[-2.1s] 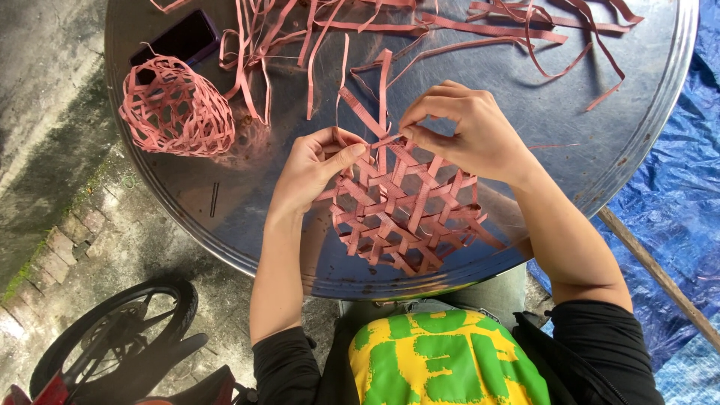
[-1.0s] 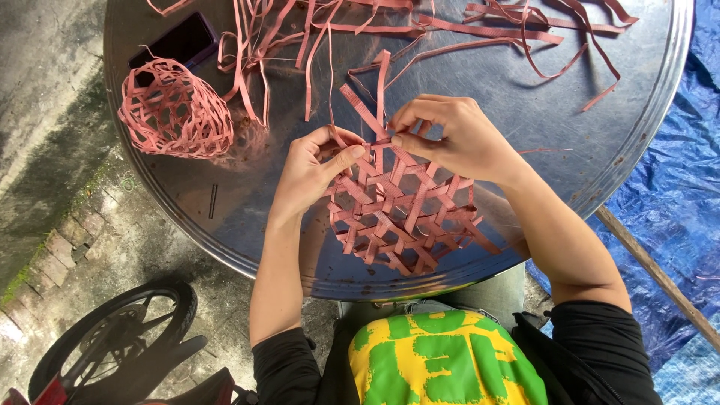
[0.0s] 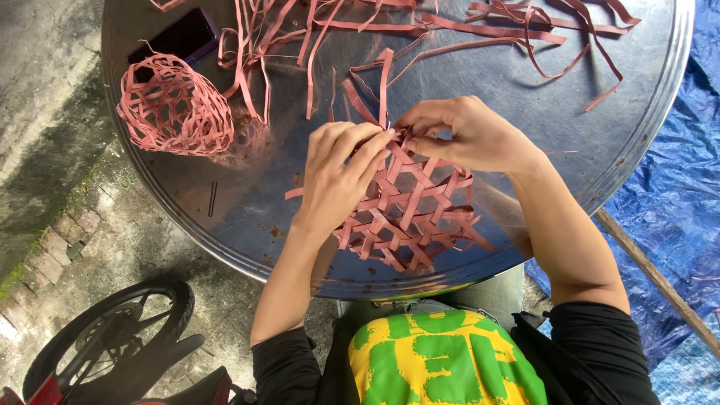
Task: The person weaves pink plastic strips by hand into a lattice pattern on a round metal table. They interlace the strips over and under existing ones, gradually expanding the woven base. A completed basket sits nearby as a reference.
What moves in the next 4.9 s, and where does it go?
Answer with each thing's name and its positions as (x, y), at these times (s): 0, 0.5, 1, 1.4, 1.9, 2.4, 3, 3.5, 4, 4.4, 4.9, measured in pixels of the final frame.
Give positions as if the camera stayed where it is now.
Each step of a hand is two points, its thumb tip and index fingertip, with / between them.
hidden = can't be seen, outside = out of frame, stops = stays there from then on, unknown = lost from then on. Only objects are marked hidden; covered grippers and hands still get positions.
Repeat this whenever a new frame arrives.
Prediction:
pink woven lattice base: (403, 202) (403, 206) (404, 212) (404, 218) (401, 217) (412, 205) (411, 204) (413, 191) (420, 161) (422, 141) (422, 137)
left hand: (385, 147)/(391, 131) (374, 150)/(392, 149) (378, 158)/(395, 153) (382, 158)/(392, 163) (386, 164)/(393, 153) (404, 175)/(405, 140) (377, 147)/(400, 132) (369, 145)/(379, 122) (273, 110)/(283, 85) (306, 123)/(309, 124) (366, 151)/(365, 134)
right hand: (406, 148)/(395, 136) (404, 151)/(389, 143) (401, 152)/(395, 152) (400, 153)/(396, 156) (402, 155)/(396, 155) (409, 144)/(407, 136) (406, 146)/(403, 136) (415, 140)/(409, 128) (439, 110)/(437, 102) (450, 83)/(452, 70) (444, 77)/(449, 67)

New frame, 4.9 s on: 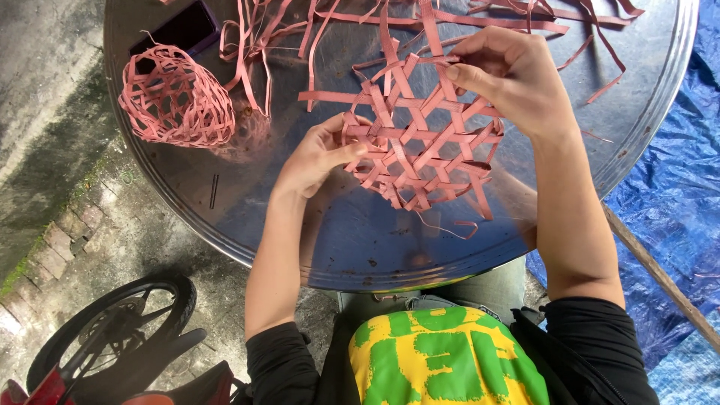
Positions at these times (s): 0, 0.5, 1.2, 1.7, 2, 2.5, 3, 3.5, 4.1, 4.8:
pink woven lattice base: (423, 133) (294, 63) (336, 77) (352, 81) (377, 91) (370, 102) (364, 94) (364, 97) (372, 136) (393, 159)
left hand: (367, 148)/(366, 130) (241, 111)/(243, 86) (270, 113)/(277, 94) (292, 119)/(288, 91) (324, 129)/(321, 105) (312, 126)/(309, 122) (308, 113)/(311, 120) (311, 109)/(301, 87) (330, 122)/(318, 82) (351, 138)/(345, 95)
right hand: (445, 72)/(451, 62) (508, 56)/(517, 46) (409, 113)/(400, 116) (484, 59)/(455, 33) (445, 99)/(431, 89) (431, 107)/(421, 99) (478, 40)/(460, 20) (454, 56)/(458, 70) (360, 52)/(367, 57) (400, 265)/(457, 272)

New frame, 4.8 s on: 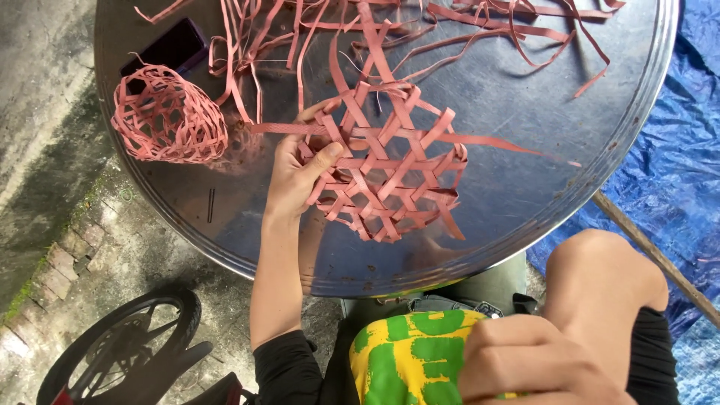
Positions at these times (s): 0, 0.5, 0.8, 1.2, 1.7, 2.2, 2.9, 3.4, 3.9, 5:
pink woven lattice base: (385, 160) (397, 169) (398, 163) (400, 167) (402, 180) (403, 185) (389, 173) (392, 194) (391, 189) (386, 191)
left hand: (342, 141)/(333, 98) (369, 145)/(363, 103) (367, 142)/(364, 104) (369, 142)/(370, 109) (371, 149)/(372, 121) (375, 161)/(380, 141) (364, 143)/(369, 136) (389, 164)/(375, 165) (388, 162)/(376, 161) (391, 161)/(374, 154)
right hand: (387, 266)/(446, 270) (363, 72)/(399, 70) (357, 74)/(371, 74) (353, 72)/(366, 55) (398, 37)/(356, 73) outside/(385, 31) (400, 120)/(403, 88) (390, 129)/(389, 120) (395, 115)/(398, 109) (391, 130)/(392, 128)

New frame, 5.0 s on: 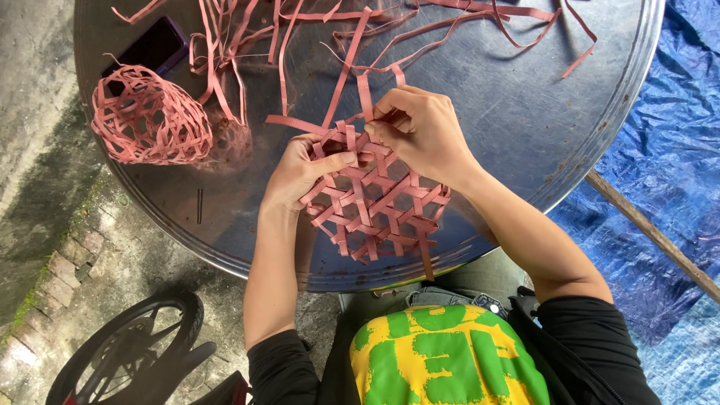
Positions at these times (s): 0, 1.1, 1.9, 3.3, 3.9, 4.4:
pink woven lattice base: (374, 187) (379, 192) (381, 196) (386, 195) (383, 186) (375, 183)
left hand: (376, 156)/(359, 149) (358, 166)/(347, 165) (363, 180)/(351, 176) (367, 174)/(371, 161) (359, 162)/(361, 159) (350, 154)/(343, 159)
right hand: (377, 124)/(377, 123) (381, 115)/(384, 118) (376, 130)/(390, 125) (383, 107)/(396, 118) (369, 106)/(382, 113) (362, 121)/(375, 123)

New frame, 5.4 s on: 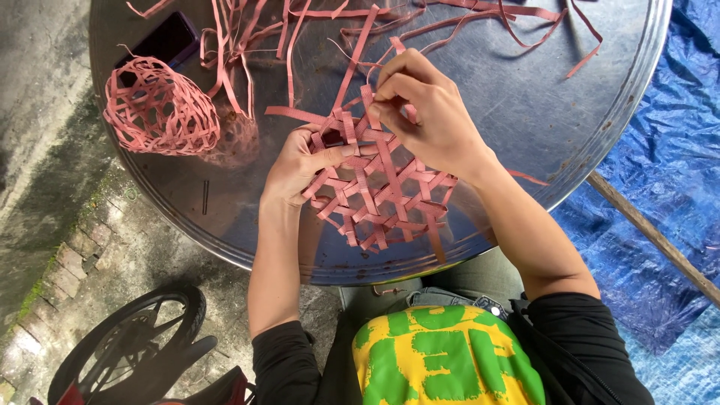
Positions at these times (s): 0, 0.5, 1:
pink woven lattice base: (380, 174) (348, 141) (342, 128)
left hand: (357, 151)/(353, 151) (317, 125)/(310, 126) (306, 118)/(294, 116)
right hand: (375, 101)/(384, 110) (365, 121)/(386, 125) (359, 149)/(375, 146)

